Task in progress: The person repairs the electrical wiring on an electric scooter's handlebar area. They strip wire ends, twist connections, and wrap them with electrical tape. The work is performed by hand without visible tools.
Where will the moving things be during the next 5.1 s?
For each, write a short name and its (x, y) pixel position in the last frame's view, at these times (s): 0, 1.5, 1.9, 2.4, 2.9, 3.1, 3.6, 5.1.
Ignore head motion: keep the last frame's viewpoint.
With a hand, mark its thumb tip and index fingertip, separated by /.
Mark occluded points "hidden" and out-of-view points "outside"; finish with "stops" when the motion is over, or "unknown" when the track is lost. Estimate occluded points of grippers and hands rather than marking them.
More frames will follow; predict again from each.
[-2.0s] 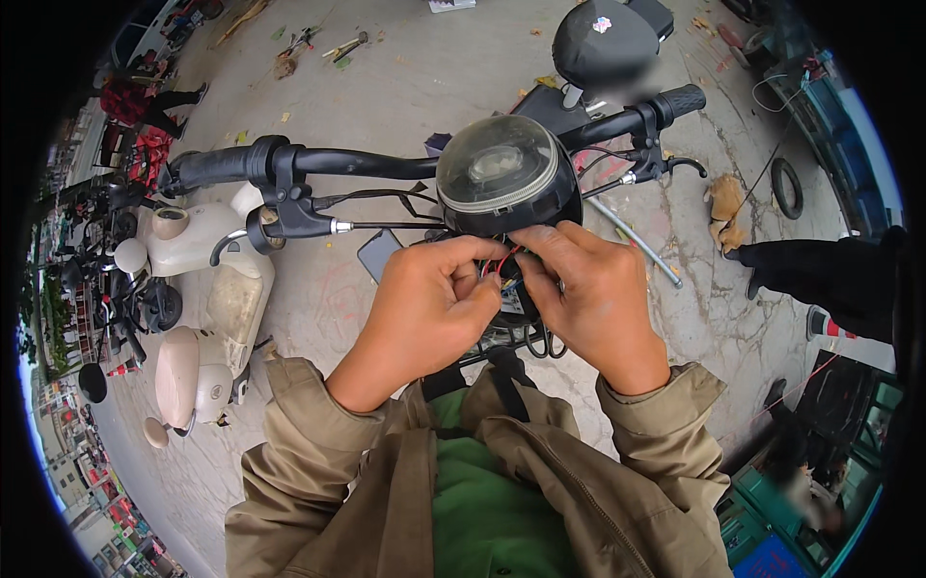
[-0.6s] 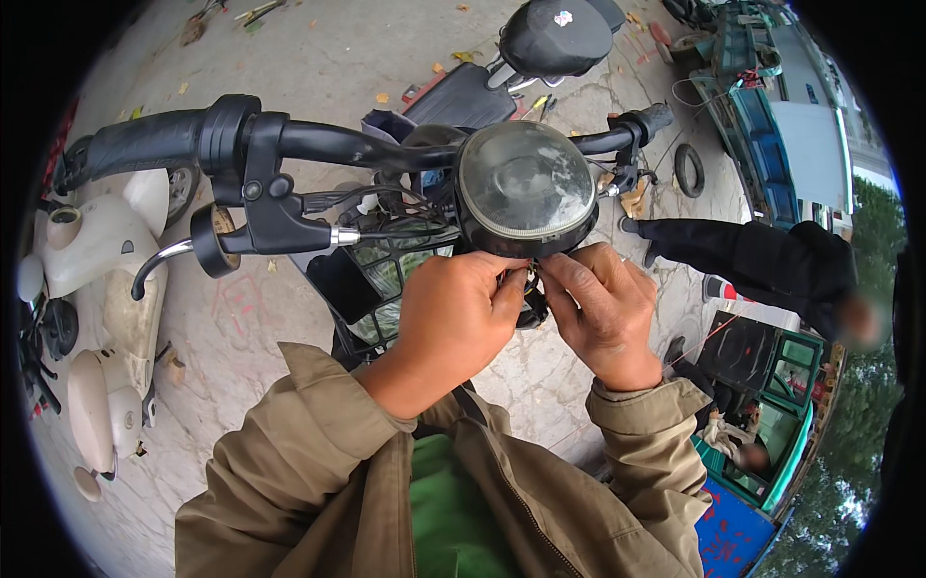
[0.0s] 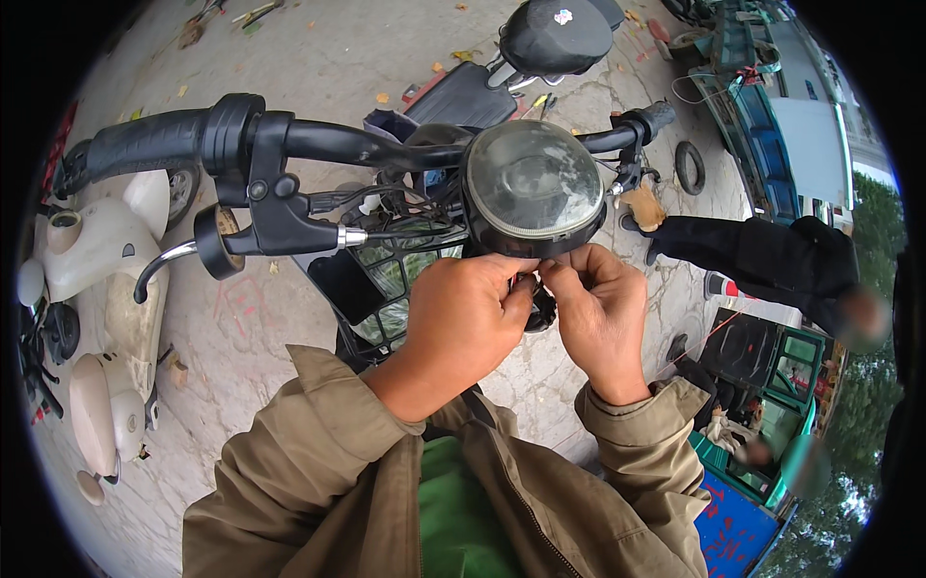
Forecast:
bundle of colored wires: (538, 269) (510, 255) (494, 256) (496, 255) (501, 250) (492, 256) (482, 259) (494, 269)
left hand: (529, 286)/(529, 269) (497, 260)/(486, 267) (482, 263)/(482, 268) (491, 272)/(482, 274) (514, 253)/(494, 282) (500, 263)/(483, 285) (476, 274)/(468, 279) (486, 299)/(477, 294)
right hand: (550, 264)/(551, 276) (527, 278)/(528, 267) (507, 267)/(513, 257) (515, 288)/(504, 264) (518, 291)/(499, 260) (516, 293)/(498, 261) (513, 298)/(493, 261) (609, 179)/(629, 171)

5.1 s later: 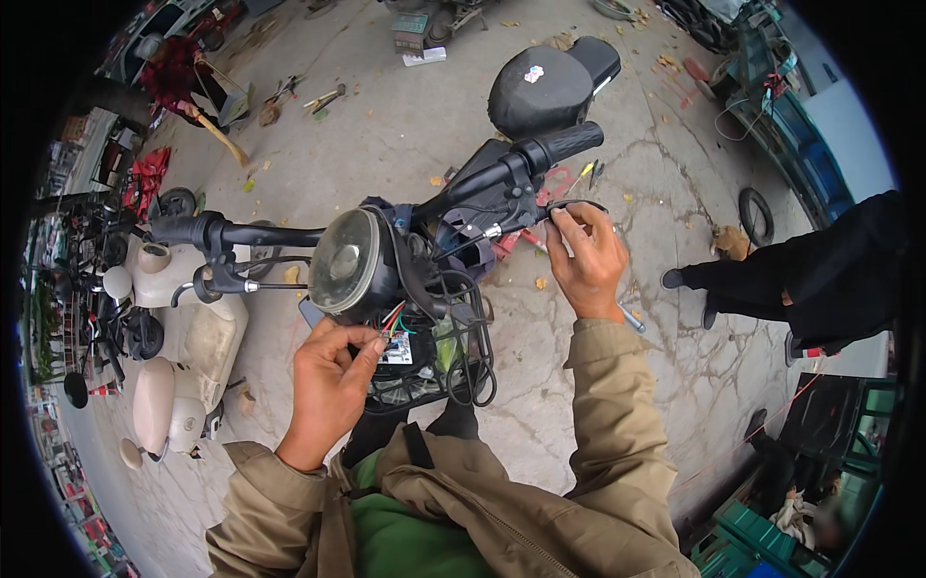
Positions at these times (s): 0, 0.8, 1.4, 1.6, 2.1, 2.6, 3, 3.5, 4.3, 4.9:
bundle of colored wires: (394, 319) (395, 316) (412, 345) (413, 350) (411, 344) (415, 339) (417, 340) (421, 335) (416, 333) (409, 325)
strip of black electrical tape: (556, 211) (394, 338) (417, 343) (417, 353) (417, 345) (417, 348) (417, 347) (420, 345) (415, 343) (400, 347)
left hand: (381, 343)/(378, 340) (382, 343)/(383, 333) (397, 353)/(397, 341) (401, 356)/(401, 343) (399, 350)/(397, 338) (402, 352)/(401, 337) (405, 353)/(407, 345) (412, 352)/(411, 343) (405, 350)/(404, 340) (410, 348)/(402, 334)
right hand: (550, 226)/(556, 210) (398, 347)/(397, 337) (424, 344)/(425, 347) (425, 346)/(423, 349) (429, 335)/(428, 339) (429, 338)/(426, 340) (428, 340)/(424, 339) (425, 339)/(422, 339) (420, 342)/(416, 344) (409, 356)/(404, 336)

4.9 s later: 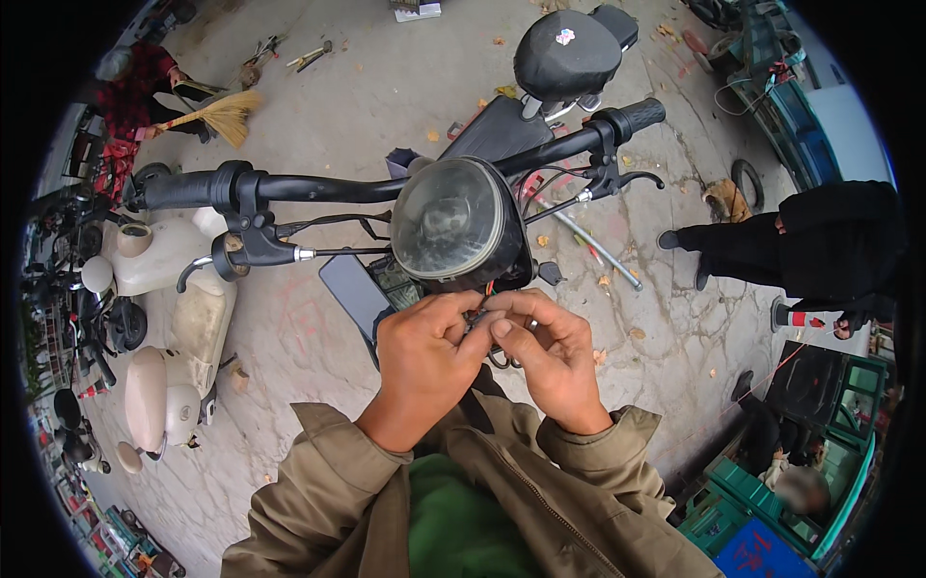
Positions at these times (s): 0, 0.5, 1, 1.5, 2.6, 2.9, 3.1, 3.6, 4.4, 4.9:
bundle of colored wires: (489, 290) (481, 282) (484, 280) (483, 297) (460, 274) (456, 276) (462, 278) (471, 278) (476, 282) (473, 286)
strip of black electrical tape: (479, 315) (480, 302) (479, 299) (483, 304) (455, 295) (457, 302) stops
left hand: (487, 315)/(475, 300) (472, 303)/(471, 309) (476, 306)/(473, 310) (477, 327)/(481, 311) (447, 290)/(443, 285) (442, 295)/(439, 293) (449, 296)/(447, 298) (459, 292)/(454, 304) (463, 298)/(466, 304) (469, 307)/(468, 303)
right hand: (496, 325)/(486, 303) (490, 291)/(481, 302) (482, 288)/(475, 297) (482, 285)/(482, 306) (479, 319)/(468, 303) (477, 303)/(463, 302) (472, 303)/(460, 308) (473, 307)/(470, 310) (471, 307)/(465, 310) (484, 307)/(464, 299)

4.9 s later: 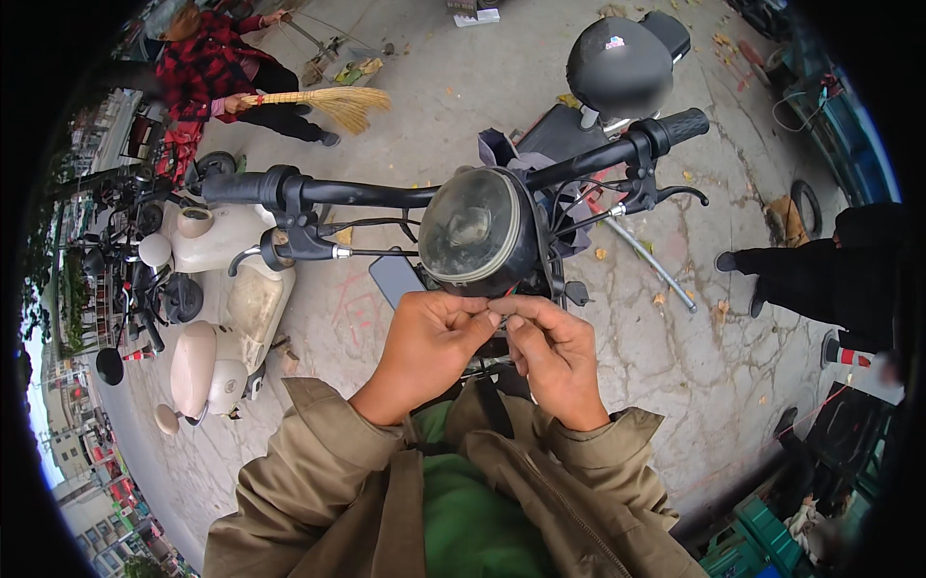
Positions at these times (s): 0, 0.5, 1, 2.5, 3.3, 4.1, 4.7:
left hand: (500, 314)/(501, 311) (485, 301)/(483, 334) (485, 334)/(483, 319) (485, 317)/(466, 327) (486, 311)/(484, 308) stops
right hand: (513, 316)/(495, 307) (496, 299)/(488, 306) (498, 296)/(497, 308) (496, 318)/(484, 311) (500, 311)/(492, 305) (500, 316)/(491, 304) (517, 327)/(507, 314)

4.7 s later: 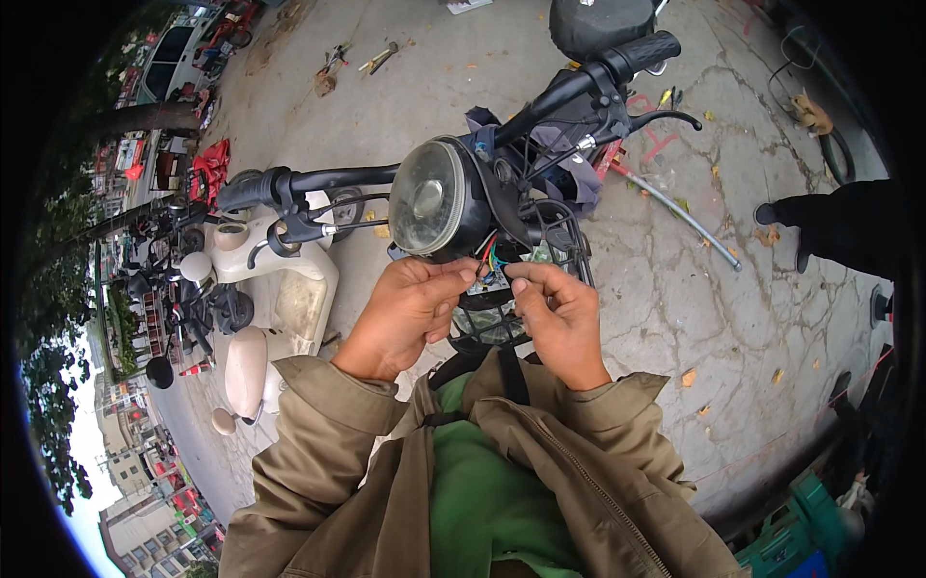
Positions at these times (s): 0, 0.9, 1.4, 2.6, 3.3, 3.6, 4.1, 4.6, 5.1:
bundle of colored wires: (491, 257) (476, 241) (481, 244) (483, 244) stops
strip of black electrical tape: (479, 273) (458, 249) hidden hidden hidden hidden hidden hidden hidden
left hand: (468, 266)/(479, 272) (460, 253)/(458, 256) (471, 273)/(461, 264) (484, 292)/(482, 280) (480, 299)/(483, 291) (478, 288)/(480, 278) (480, 273)/(482, 266) stops
right hand: (514, 283)/(505, 271) (503, 280)/(507, 261) (503, 264)/(501, 263) (493, 286)/(498, 288) (508, 274)/(515, 257) stops

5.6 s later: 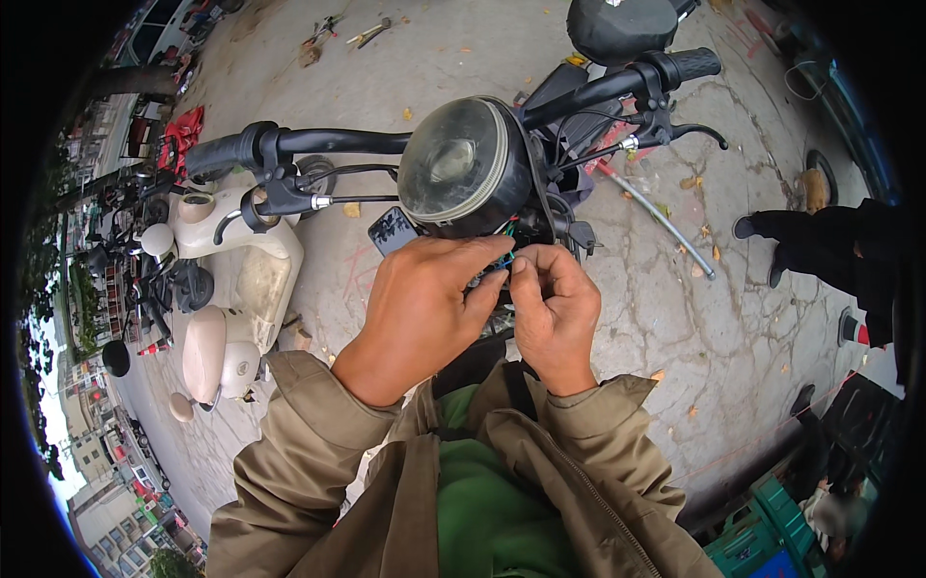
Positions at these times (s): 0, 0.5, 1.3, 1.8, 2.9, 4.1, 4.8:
bundle of colored wires: (508, 246) (507, 236) (515, 228) (516, 224) (509, 231) stops
left hand: (499, 275)/(505, 245) (499, 266)/(504, 245) (498, 268)/(502, 253) (504, 262)/(510, 252) (499, 263)/(499, 263) (497, 258)/(492, 261) (495, 266)/(502, 259)

